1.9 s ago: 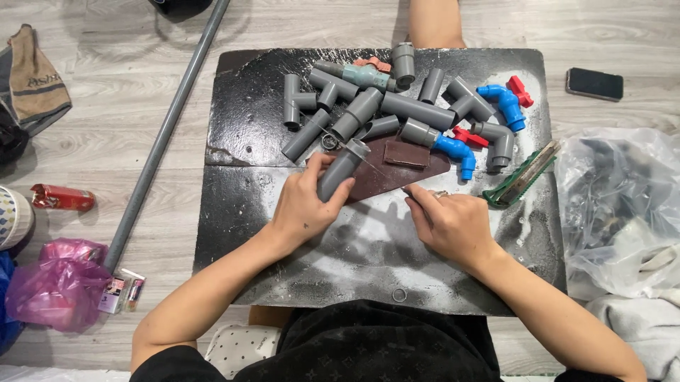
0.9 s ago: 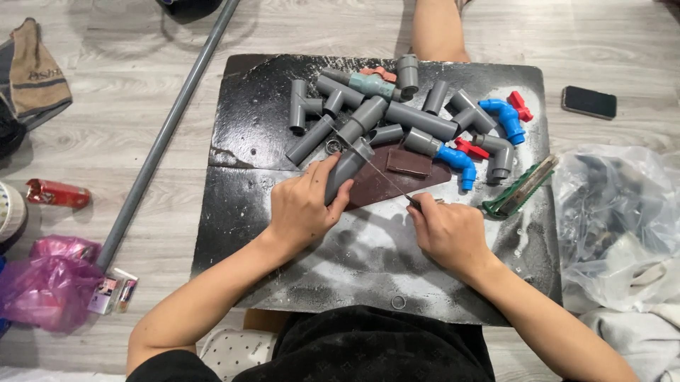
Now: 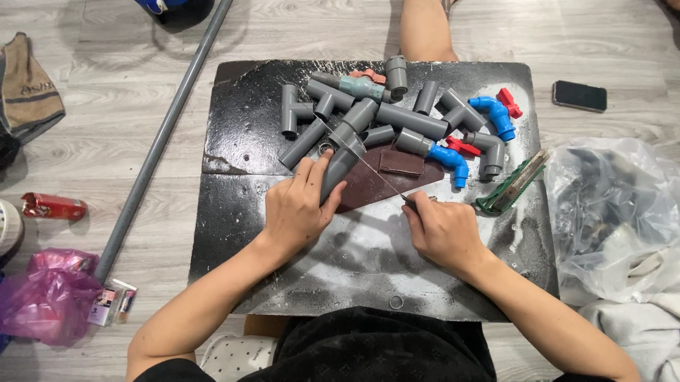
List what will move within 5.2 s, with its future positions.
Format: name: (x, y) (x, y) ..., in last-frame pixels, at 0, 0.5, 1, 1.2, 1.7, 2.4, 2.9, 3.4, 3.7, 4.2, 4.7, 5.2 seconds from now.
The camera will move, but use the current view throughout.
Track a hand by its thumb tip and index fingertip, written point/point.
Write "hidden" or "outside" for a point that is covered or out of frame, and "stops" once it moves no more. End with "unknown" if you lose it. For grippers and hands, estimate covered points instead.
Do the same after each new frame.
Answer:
short gray PVC pipe with collar: (339, 168) (339, 166) (335, 167) (333, 166) (327, 163) (326, 162) (328, 168) (332, 169) stops
thin hacksaw blade: (363, 160) (359, 156) (355, 149) (359, 156) (362, 161) (359, 161) (364, 165) stops
left hand: (344, 178)/(329, 149) (335, 176)/(331, 151) (339, 177)/(322, 150) (338, 175)/(321, 148) (331, 174)/(314, 151) (330, 172)/(313, 157) (334, 182)/(312, 162) (340, 182)/(318, 163) (339, 182)/(321, 165) (340, 182)/(331, 165) (340, 181)/(327, 153) (337, 183)/(327, 151)
right hand: (410, 205)/(413, 203) (409, 206)/(412, 206) (409, 206)/(414, 204) (408, 207)/(412, 204) (409, 203)/(414, 201) (406, 205)/(414, 209) (407, 206)/(415, 209) (411, 207)/(416, 210) (410, 211)/(418, 212) (410, 211)/(419, 216) (409, 204)/(419, 207) (414, 203)/(417, 202)

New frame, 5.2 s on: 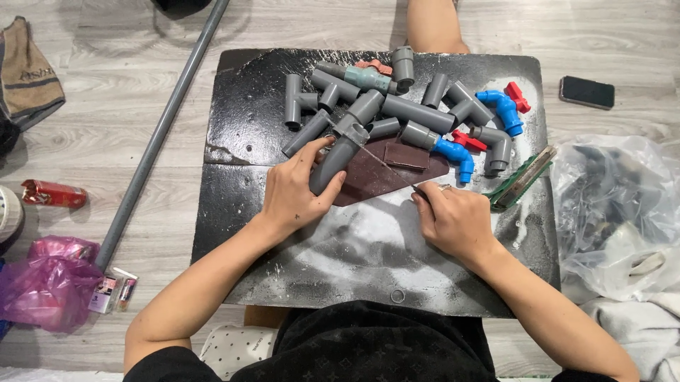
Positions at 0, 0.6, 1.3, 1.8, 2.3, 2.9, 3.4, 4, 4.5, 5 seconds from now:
short gray PVC pipe with collar: (338, 158) (338, 158) hidden hidden hidden (320, 206) (321, 202) (355, 199) stops
thin hacksaw blade: (374, 156) (371, 147) (356, 177) (351, 192) (353, 193) (355, 188) (357, 188) (366, 185) (373, 181) (380, 180)
left hand: (341, 173)/(332, 140) (343, 172)/(332, 135) (375, 178)/(378, 179) (370, 180)/(358, 189) (361, 186)/(348, 185) (346, 174)/(333, 176) (341, 168)/(327, 170) (329, 154)/(312, 160) (313, 147)/(298, 150) (307, 144)/(304, 141)
right hand: (419, 194)/(423, 193) (417, 194)/(421, 194) (408, 206)/(409, 198) (404, 212)/(406, 209) (405, 213)/(407, 210) (407, 210)/(408, 208) (406, 210)/(410, 208) (416, 206)/(420, 204) (430, 202)/(436, 200) (446, 201)/(448, 196)

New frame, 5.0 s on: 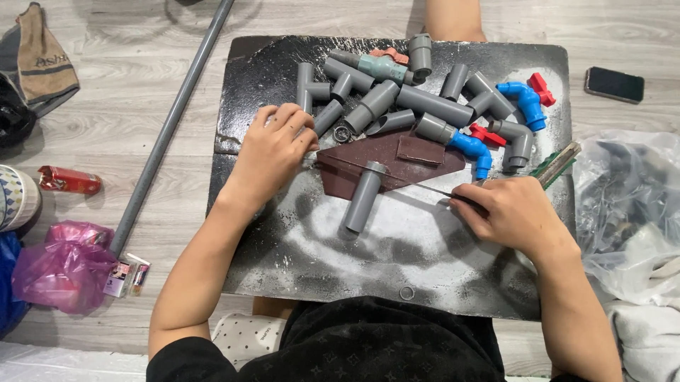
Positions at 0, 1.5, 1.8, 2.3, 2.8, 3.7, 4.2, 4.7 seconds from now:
left hand: (316, 138)/(312, 135) (338, 139)/(330, 140) (333, 137)/(327, 139) (330, 131)/(332, 129) (325, 127)/(328, 116) (329, 130)/(319, 136) (328, 128)/(323, 129) (328, 130)/(325, 125)

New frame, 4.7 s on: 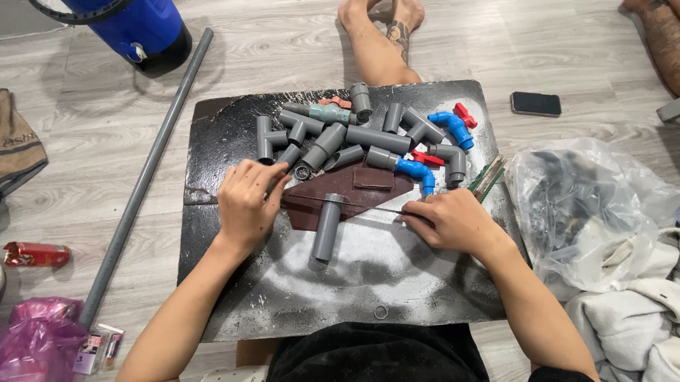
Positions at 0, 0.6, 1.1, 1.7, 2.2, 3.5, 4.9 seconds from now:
left hand: (288, 172)/(285, 168) (287, 171)/(285, 166) (290, 171)/(286, 175) (290, 176)/(290, 179) (292, 176)/(287, 183) (285, 173)/(293, 166) (283, 176)/(285, 160)

